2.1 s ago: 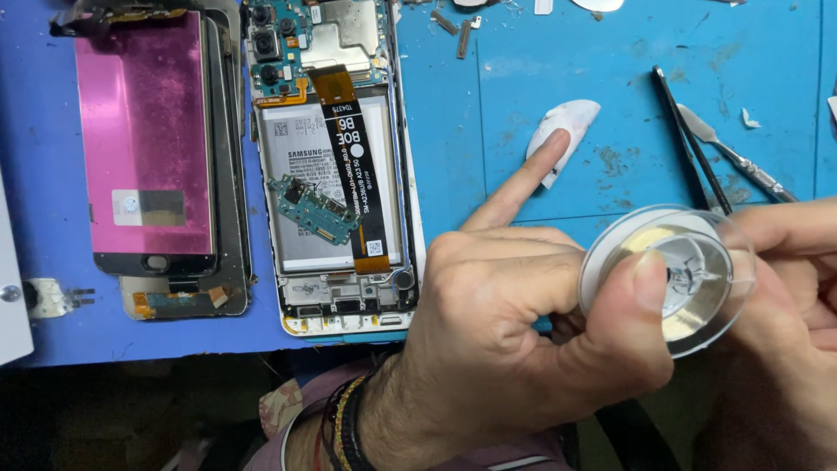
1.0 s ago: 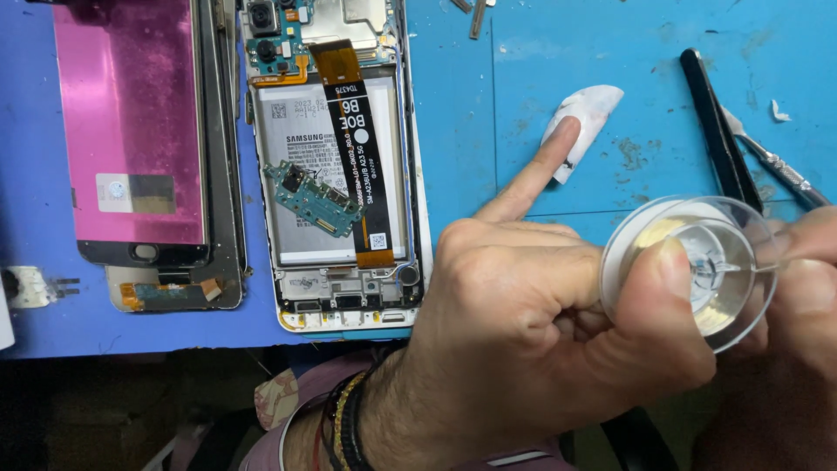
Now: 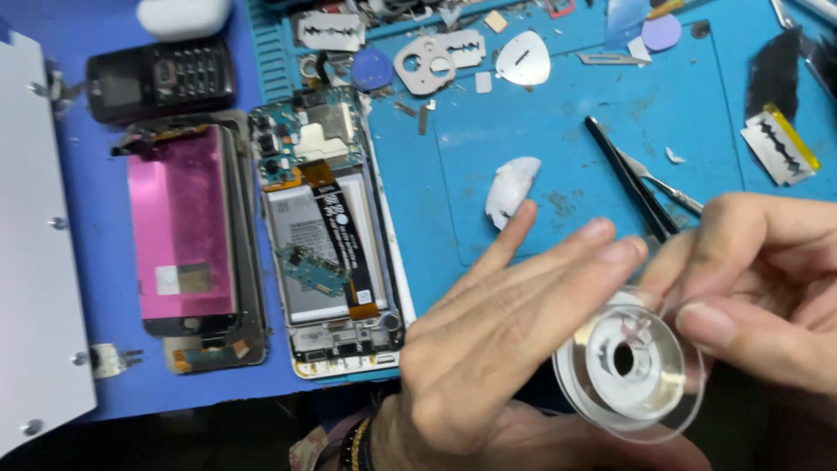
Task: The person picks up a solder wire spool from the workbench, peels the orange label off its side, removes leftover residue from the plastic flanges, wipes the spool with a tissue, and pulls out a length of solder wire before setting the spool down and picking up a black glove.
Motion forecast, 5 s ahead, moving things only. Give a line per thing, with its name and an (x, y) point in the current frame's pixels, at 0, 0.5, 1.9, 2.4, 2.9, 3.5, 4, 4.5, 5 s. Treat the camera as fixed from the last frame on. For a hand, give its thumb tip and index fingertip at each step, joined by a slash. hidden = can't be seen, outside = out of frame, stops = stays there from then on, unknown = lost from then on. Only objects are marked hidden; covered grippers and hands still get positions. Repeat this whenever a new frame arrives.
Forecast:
clear plastic wire spool: (629, 364) (646, 352) (606, 306) (604, 307) (608, 305) (617, 249) (634, 289) (627, 291) (617, 263)
left hand: (672, 430)/(616, 260) (610, 311)/(620, 279) (699, 326)/(600, 227) (689, 327)/(601, 235) (688, 333)/(608, 233) (615, 278)/(611, 210) (682, 372)/(624, 211) (659, 336)/(620, 223) (630, 315)/(584, 207)
right hand: (697, 321)/(704, 311) (701, 299)/(697, 272) (647, 269)/(657, 242) (648, 268)/(654, 240) (651, 263)/(659, 239) (642, 287)/(672, 246) (661, 341)/(657, 357) (665, 337)/(665, 357) (642, 345)/(663, 358)

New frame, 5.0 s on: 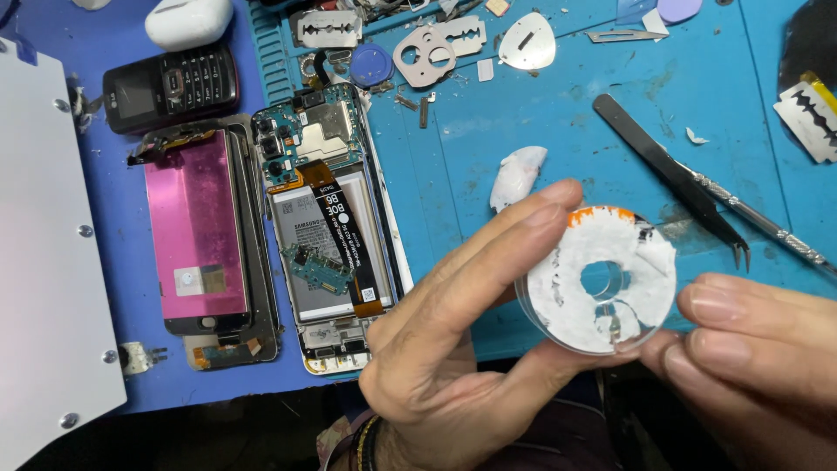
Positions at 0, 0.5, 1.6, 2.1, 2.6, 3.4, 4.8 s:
clear plastic wire spool: (599, 280) (600, 271) (621, 276) (624, 283) (619, 279) (603, 281) (610, 271)
left hand: (621, 337)/(554, 219) (633, 319)/(553, 225) (656, 321)/(574, 238) (658, 325)/(576, 258) (656, 319)/(572, 256) (644, 332)/(543, 256) (645, 334)/(581, 207)
right hand: (653, 355)/(676, 372) (636, 380)/(687, 382) (771, 315)/(770, 326) (765, 323)/(777, 299) (779, 360)/(786, 338) (782, 359)/(824, 323) (828, 279)/outside

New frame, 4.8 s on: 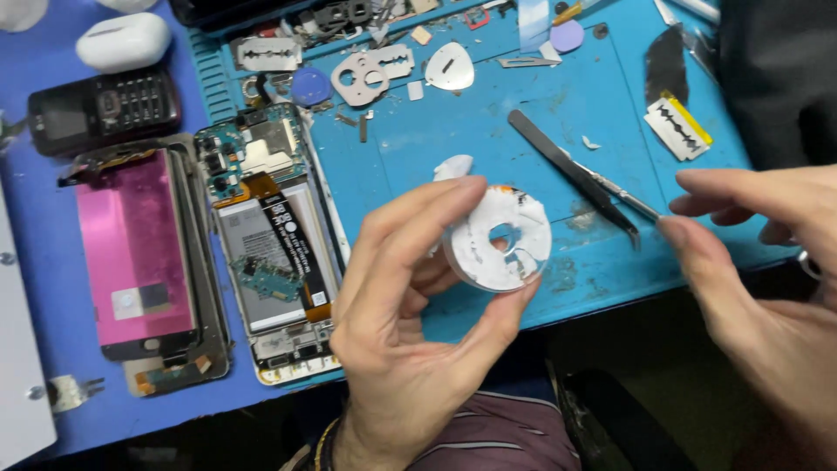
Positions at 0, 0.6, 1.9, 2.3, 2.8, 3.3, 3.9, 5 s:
clear plastic wire spool: (498, 238) (507, 237) (516, 252) (504, 253) (500, 244) (500, 243) (507, 246) (498, 244)
black curved tweezers: (575, 175) (575, 175) (573, 170) (714, 206) (635, 287) (622, 299) (660, 322) (613, 301)
left hand: (531, 287)/(470, 188) (535, 289)/(497, 207) (552, 296)/(497, 211) (543, 298)/(484, 198) (533, 278)/(485, 195) (543, 275)/(483, 203) (549, 283)/(485, 199) (536, 283)/(476, 193)
right hand: (662, 243)/(698, 170) (535, 356)/(526, 330) (598, 212)/(608, 175) (738, 193)/(688, 192) (636, 304)/(671, 267) (633, 328)/(642, 285) (656, 309)/(603, 279) (597, 315)/(639, 291)

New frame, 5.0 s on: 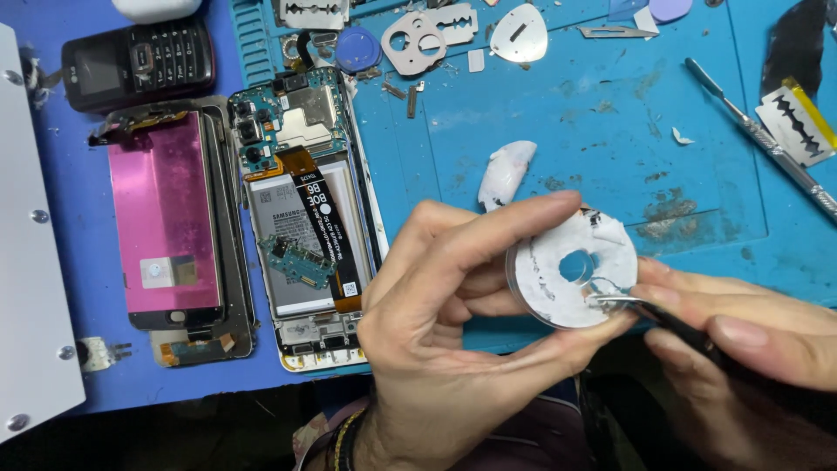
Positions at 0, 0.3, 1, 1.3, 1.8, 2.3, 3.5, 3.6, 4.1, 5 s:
clear plastic wire spool: (574, 267) (572, 268) (569, 269) (569, 265) (572, 270) (572, 270) (587, 276) (589, 277) (582, 276) (569, 265)
black curved tweezers: (709, 348) (728, 332) (714, 340) (722, 333) (738, 328) (718, 345) (734, 346) (734, 350) (745, 346) (756, 241)
left hand: (617, 320)/(555, 199) (610, 317)/(533, 176) (615, 322)/(549, 201) (611, 320)/(546, 197) (618, 318)/(555, 207) (621, 319)/(557, 212) (636, 326)/(591, 239) (637, 329)/(593, 243) (638, 325)/(585, 237) (620, 324)/(566, 218)
right hand: (668, 345)/(739, 334) (705, 337)/(704, 306) (667, 340)/(744, 322) (673, 340)/(745, 308) (696, 324)/(729, 304) (664, 338)/(744, 327) (704, 355)/(788, 336) (688, 352)/(774, 337) (715, 373)/(788, 334) (812, 242)/(784, 193)

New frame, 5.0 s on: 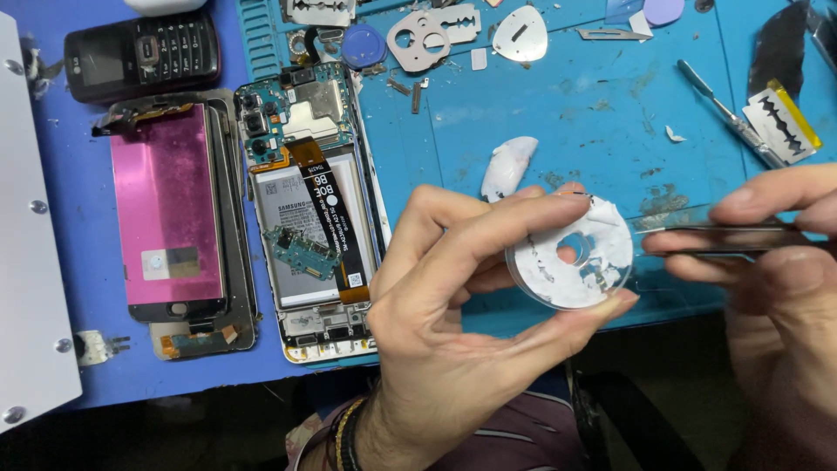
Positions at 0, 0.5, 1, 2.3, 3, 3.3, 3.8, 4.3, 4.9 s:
clear plastic wire spool: (570, 250) (583, 254) (586, 257) (586, 258) (581, 255) (563, 252) (578, 267) (609, 276) (614, 289)
black curved tweezers: (739, 239) (719, 271) (702, 272) (743, 305) (822, 300) outside (757, 245) (724, 232) (724, 232)
left hand: (618, 307)/(568, 205) (625, 311)/(582, 209) (633, 312)/(586, 212) (645, 358)/(579, 244) (628, 335)/(578, 238) (588, 331)/(550, 225) (593, 355)/(563, 239) (609, 366)/(600, 249) (608, 372)/(615, 268)
right hand: (789, 239)/(764, 194) (773, 274)/(782, 227) (772, 267)/(784, 229) (803, 285)/(774, 288) outside outside (728, 240)/(747, 207) (784, 250)/(691, 228) (793, 267)/(778, 268)

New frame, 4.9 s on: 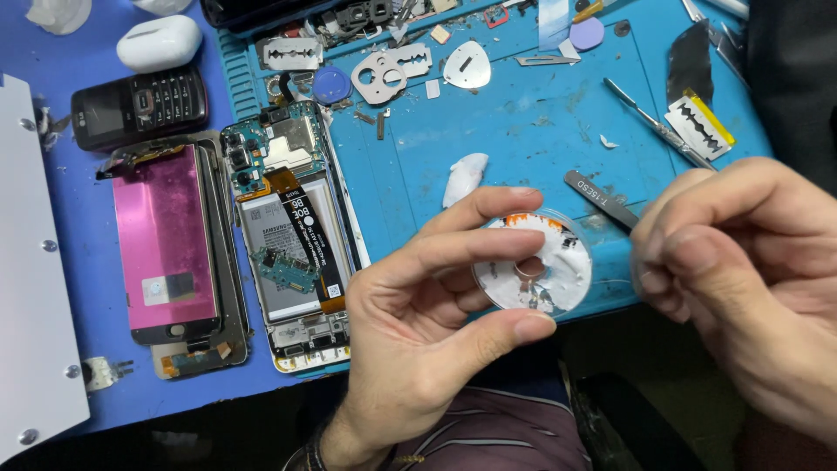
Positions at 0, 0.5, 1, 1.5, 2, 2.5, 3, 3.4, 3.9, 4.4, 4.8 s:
clear plastic wire spool: (532, 264) (532, 268) (531, 260) (532, 257) (533, 259) (532, 266) (530, 299) (532, 293) (526, 285) (539, 285) (535, 290)
left hand: (538, 333)/(528, 246) (540, 338)/(525, 243) (539, 328)/(524, 228) (544, 327)/(528, 230) (547, 327)/(530, 233) (546, 331)/(508, 201) (565, 354)/(530, 243) (565, 349)/(530, 223) (570, 363)/(517, 227) (575, 383)/(517, 234) (577, 378)/(513, 242)
right hand: (675, 239)/(668, 242) outside/(816, 273) outside/(787, 251) (611, 282)/(586, 235) (654, 254)/(645, 246) (672, 249)/(661, 247) (656, 288)/(645, 282) (653, 291)/(646, 286) (617, 288)/(610, 282) (653, 259)/(631, 257) (647, 260)/(636, 262)

